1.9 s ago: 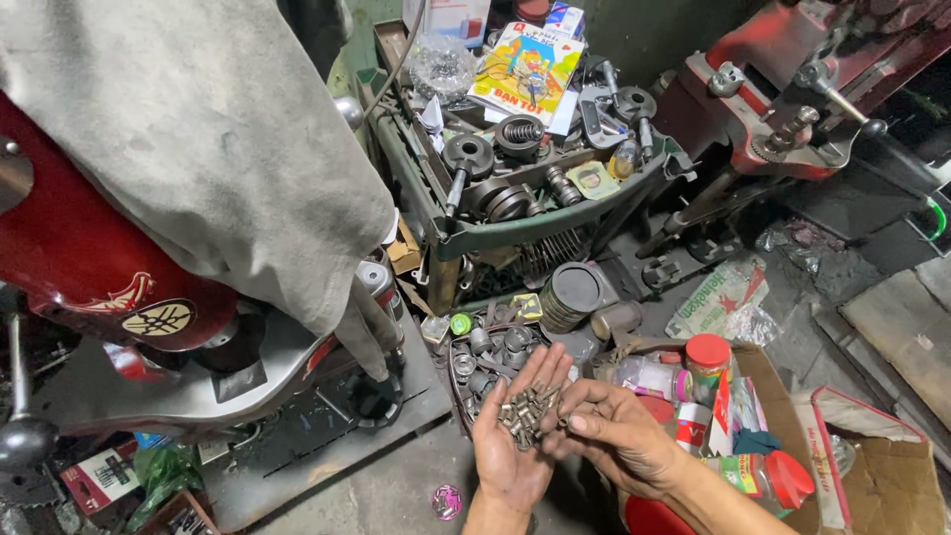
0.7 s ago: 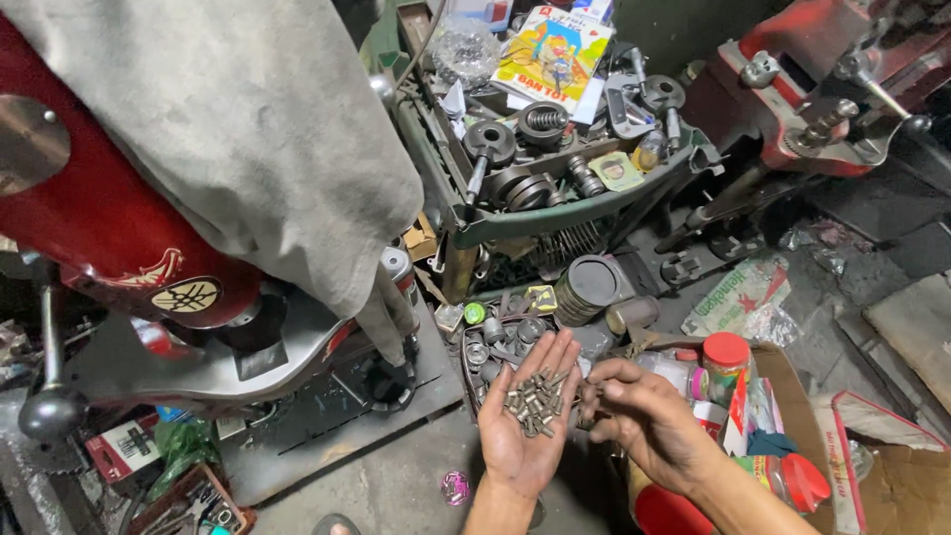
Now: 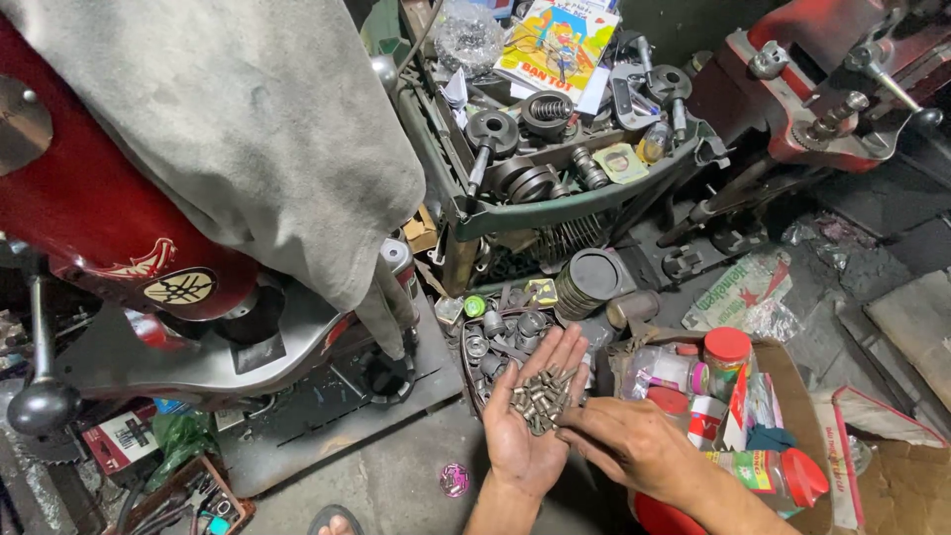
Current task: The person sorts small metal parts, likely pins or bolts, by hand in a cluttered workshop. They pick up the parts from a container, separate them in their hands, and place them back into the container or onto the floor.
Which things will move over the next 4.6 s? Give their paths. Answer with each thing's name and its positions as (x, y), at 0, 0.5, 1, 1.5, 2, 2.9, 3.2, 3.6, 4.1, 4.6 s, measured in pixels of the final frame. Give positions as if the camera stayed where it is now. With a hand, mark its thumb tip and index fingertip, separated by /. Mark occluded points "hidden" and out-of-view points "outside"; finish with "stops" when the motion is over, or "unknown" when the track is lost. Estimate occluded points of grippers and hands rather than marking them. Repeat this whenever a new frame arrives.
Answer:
left hand: (511, 364)/(559, 330) (520, 369)/(569, 335) (525, 373)/(572, 338) (522, 372)/(569, 334) (518, 371)/(564, 333) (536, 379)/(584, 341) (535, 378)/(582, 341) (529, 374)/(576, 337) stops
right hand: (571, 442)/(562, 423) (571, 404)/(562, 377) (578, 405)/(575, 388) (563, 450)/(556, 418) (567, 478)/(546, 461) (566, 439)/(550, 414) (572, 424)/(562, 413) (600, 404)/(589, 400) (606, 395)/(595, 391) (604, 384)/(600, 370)

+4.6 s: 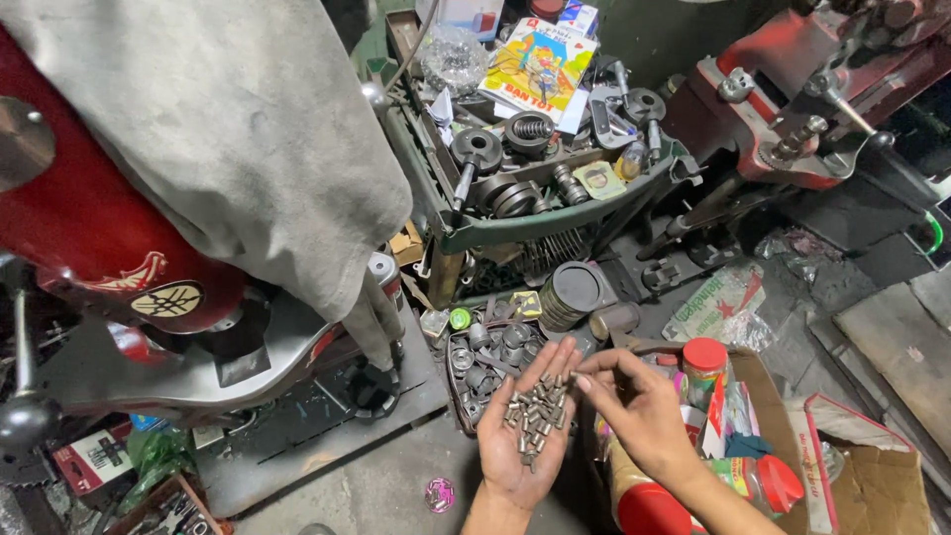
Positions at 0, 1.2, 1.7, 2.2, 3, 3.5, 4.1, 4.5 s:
left hand: (512, 381)/(554, 343) (524, 388)/(571, 349) stops
right hand: (586, 390)/(582, 376) (559, 445)/(546, 423) (565, 433)/(552, 410) (562, 428)/(551, 420) (599, 386)/(588, 375) (578, 453)/(544, 429) (583, 445)/(557, 425) (574, 432)/(562, 405)

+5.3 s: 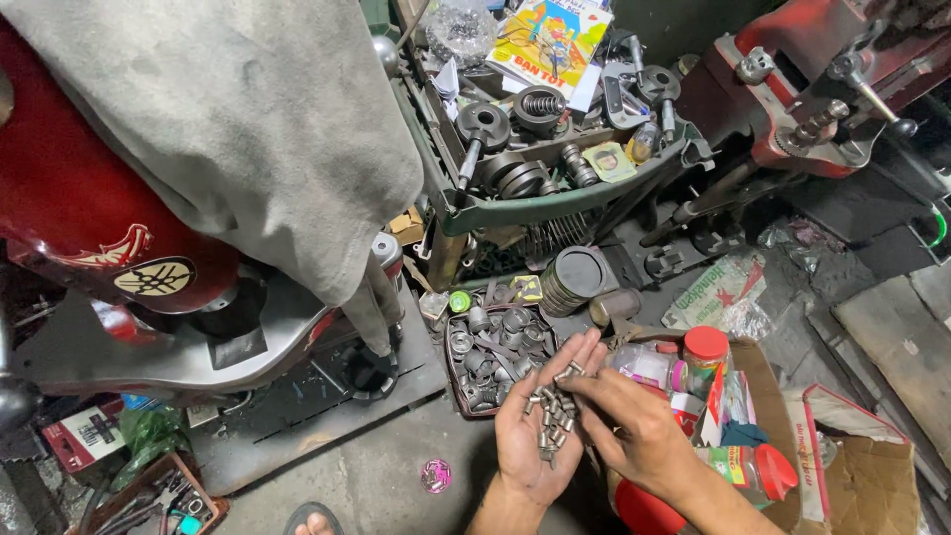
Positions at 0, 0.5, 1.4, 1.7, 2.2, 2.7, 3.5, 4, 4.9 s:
left hand: (535, 376)/(582, 339) (535, 376)/(584, 340) (515, 369)/(566, 330) (517, 369)/(565, 330) (518, 372)/(564, 333) (521, 372)/(566, 333) (521, 375)/(566, 333) (517, 373)/(561, 331) (512, 366)/(563, 340)
right hand: (582, 411)/(564, 384) (569, 418)/(554, 392) (598, 406)/(578, 401) (593, 414)/(578, 401) (570, 407)/(564, 385) (575, 448)/(561, 427) (565, 455)/(551, 438) (575, 430)/(568, 427) (578, 417)/(574, 396)

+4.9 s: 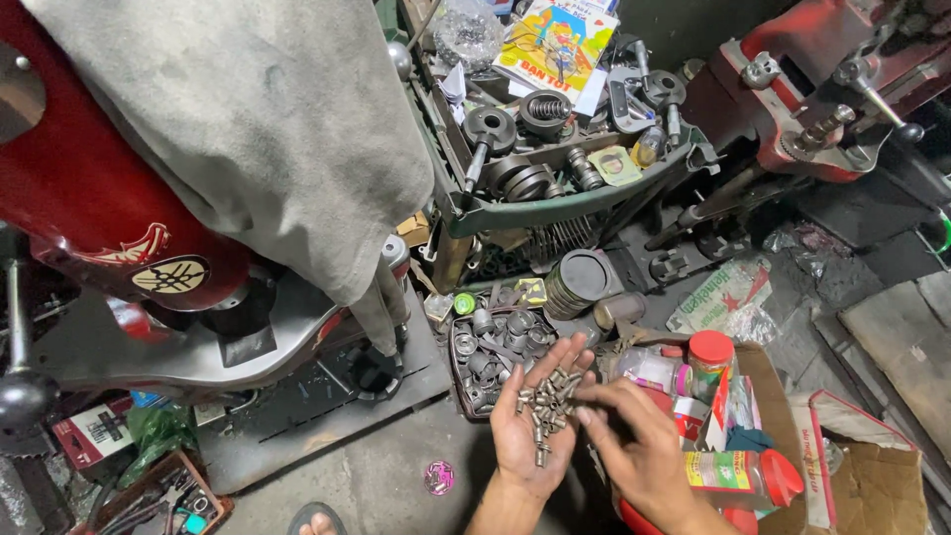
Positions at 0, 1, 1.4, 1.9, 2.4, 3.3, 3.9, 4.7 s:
handful of small metal pins: (547, 407) (518, 403) (530, 419) (539, 431) (536, 409) (418, 421) (431, 444) (441, 445)
left hand: (518, 367)/(568, 341) (498, 360)/(531, 349) (515, 366)/(564, 347) (526, 372)/(574, 353) (515, 366)/(562, 343) (410, 381)/(418, 399) (406, 418)/(417, 433) (430, 435)/(437, 442)
right hand: (583, 417)/(579, 396) (592, 400)/(578, 398) (549, 417)/(527, 384) (544, 409)/(533, 386) (579, 389)/(569, 385) (451, 533)/(458, 514) (433, 486)/(456, 448) (435, 482)/(446, 440)

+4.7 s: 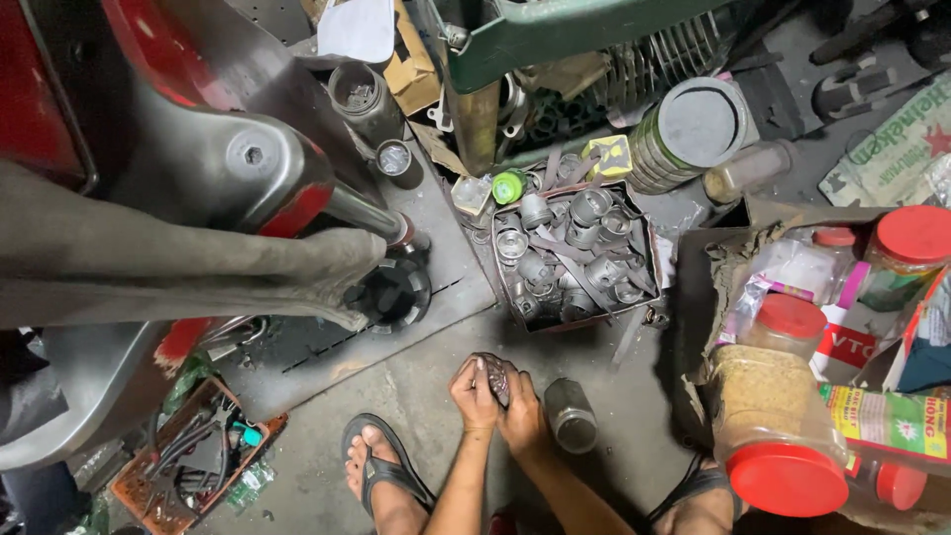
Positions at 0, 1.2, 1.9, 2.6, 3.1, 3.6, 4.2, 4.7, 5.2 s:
handful of small metal pins: (493, 380) (490, 377) (482, 407) stops
small grimy clear jar: (571, 415) (571, 415) (564, 417) (586, 426) (586, 425) (579, 411) (594, 428) hidden hidden
handful of metal pins and bushings: hidden hidden hidden hidden (543, 361) (539, 374) (570, 408) (599, 465) (604, 466)
left hand: (482, 364)/(492, 370) (464, 367)/(483, 353) (556, 397)/(565, 393) (556, 342)/(571, 355) (534, 328)/(553, 335) (528, 337)/(572, 321) (550, 356)/(628, 330) (586, 413)/(675, 380) (581, 410)/(668, 374)
right hand: (495, 403)/(506, 362) (491, 408)/(513, 367) (566, 444)/(600, 400) (542, 434)/(593, 395) (568, 458)/(603, 407) (578, 443)/(584, 386) (644, 435)/(643, 426) (633, 493)/(617, 458) (648, 488)/(644, 471)

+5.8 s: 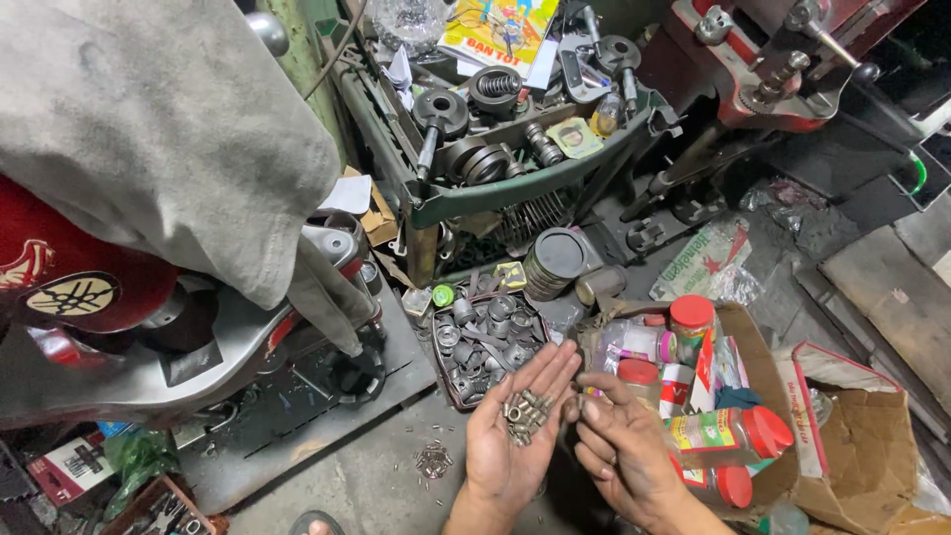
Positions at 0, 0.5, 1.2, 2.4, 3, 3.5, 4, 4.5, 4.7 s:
handful of metal pins and bushings: (525, 415) (525, 418) (527, 428) (575, 428) (590, 424) (596, 428) (589, 418) (583, 422) (582, 422)
left hand: (508, 379)/(553, 346) (507, 381)/(555, 347) (506, 381)/(568, 356) (551, 359)/(626, 358) (557, 353)/(645, 344) (554, 356)/(642, 349) (549, 350)/(634, 344) (550, 350)/(636, 342) (555, 355)/(633, 343)
right hand: (592, 410)/(582, 392) (597, 412)/(579, 398) (548, 443)/(539, 406) (588, 420)/(578, 401) (631, 426)/(630, 415) (657, 413)/(653, 393) (630, 404)/(619, 371) (618, 425)/(585, 393) (610, 423)/(584, 389)

